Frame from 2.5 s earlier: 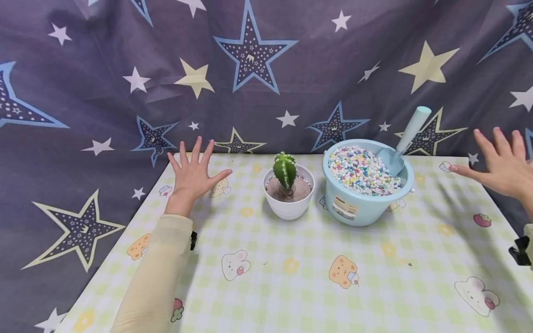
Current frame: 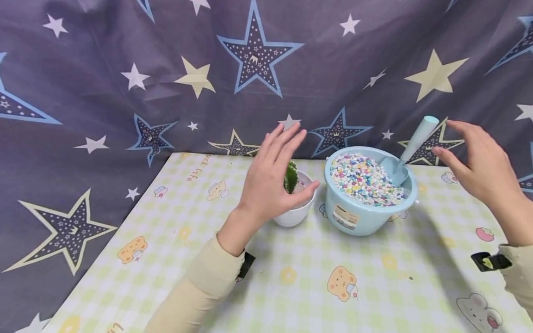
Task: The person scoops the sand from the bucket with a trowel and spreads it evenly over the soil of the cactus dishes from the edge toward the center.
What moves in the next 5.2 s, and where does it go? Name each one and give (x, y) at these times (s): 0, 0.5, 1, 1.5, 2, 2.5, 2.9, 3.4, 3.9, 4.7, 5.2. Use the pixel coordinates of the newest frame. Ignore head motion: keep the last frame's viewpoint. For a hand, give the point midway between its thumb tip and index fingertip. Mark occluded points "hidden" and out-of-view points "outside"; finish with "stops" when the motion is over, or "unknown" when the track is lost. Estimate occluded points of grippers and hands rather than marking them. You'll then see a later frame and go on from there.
light blue trowel: (409, 151) (409, 151) (409, 151) (409, 151) (409, 151) (411, 154) (417, 155) (439, 157) (448, 167) (441, 174) (431, 179)
left hand: (305, 158) (336, 170) (351, 181) (348, 178) (338, 174) (331, 175) stops
right hand: (433, 132) (426, 126) (424, 125) (422, 124) (423, 122) (420, 126) (430, 130) (466, 124) (484, 137) (479, 155) (472, 164)

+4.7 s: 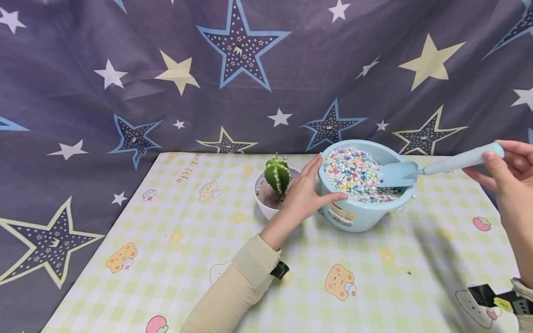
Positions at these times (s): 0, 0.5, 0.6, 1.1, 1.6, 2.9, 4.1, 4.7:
light blue trowel: (438, 167) (429, 172) (426, 173) (427, 174) (424, 183) (411, 173) (414, 175) (406, 175)
right hand: (479, 147) (471, 157) (467, 159) (466, 164) (465, 180) (443, 165) (448, 170) (440, 169)

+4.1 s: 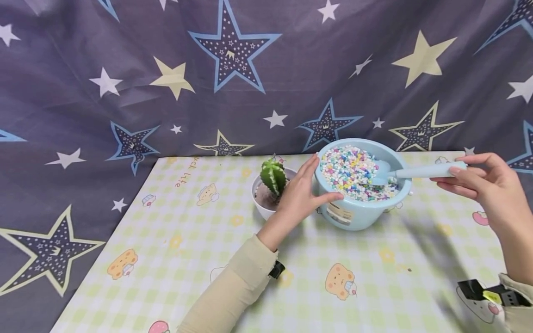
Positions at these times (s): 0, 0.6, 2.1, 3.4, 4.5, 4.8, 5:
light blue trowel: (410, 172) (401, 172) (402, 175) (400, 176) (397, 177) (392, 175) (385, 173)
right hand: (443, 166) (435, 166) (434, 175) (432, 177) (429, 174) (424, 172) (423, 170)

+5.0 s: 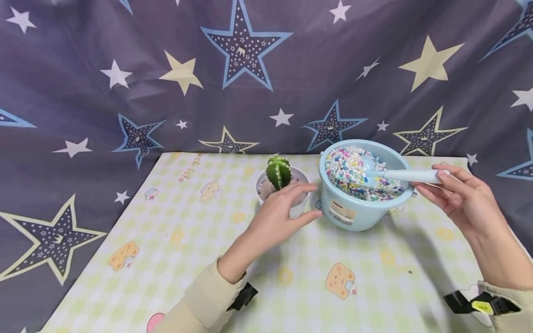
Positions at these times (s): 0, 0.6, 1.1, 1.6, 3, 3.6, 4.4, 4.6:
light blue trowel: (390, 174) (381, 170) (379, 168) (375, 168) (360, 168) (352, 167) (335, 172) (332, 173)
cactus in white pot: (280, 185) (280, 185) (280, 185) (280, 185) (284, 194) (281, 195) (274, 199) (273, 200)
left hand: (312, 199) (292, 203) (274, 197) (260, 190) (262, 186) (264, 188) (257, 193) (256, 194)
right hand: (427, 172) (417, 165) (415, 163) (410, 161) (394, 158) (385, 154) (364, 155) (361, 154)

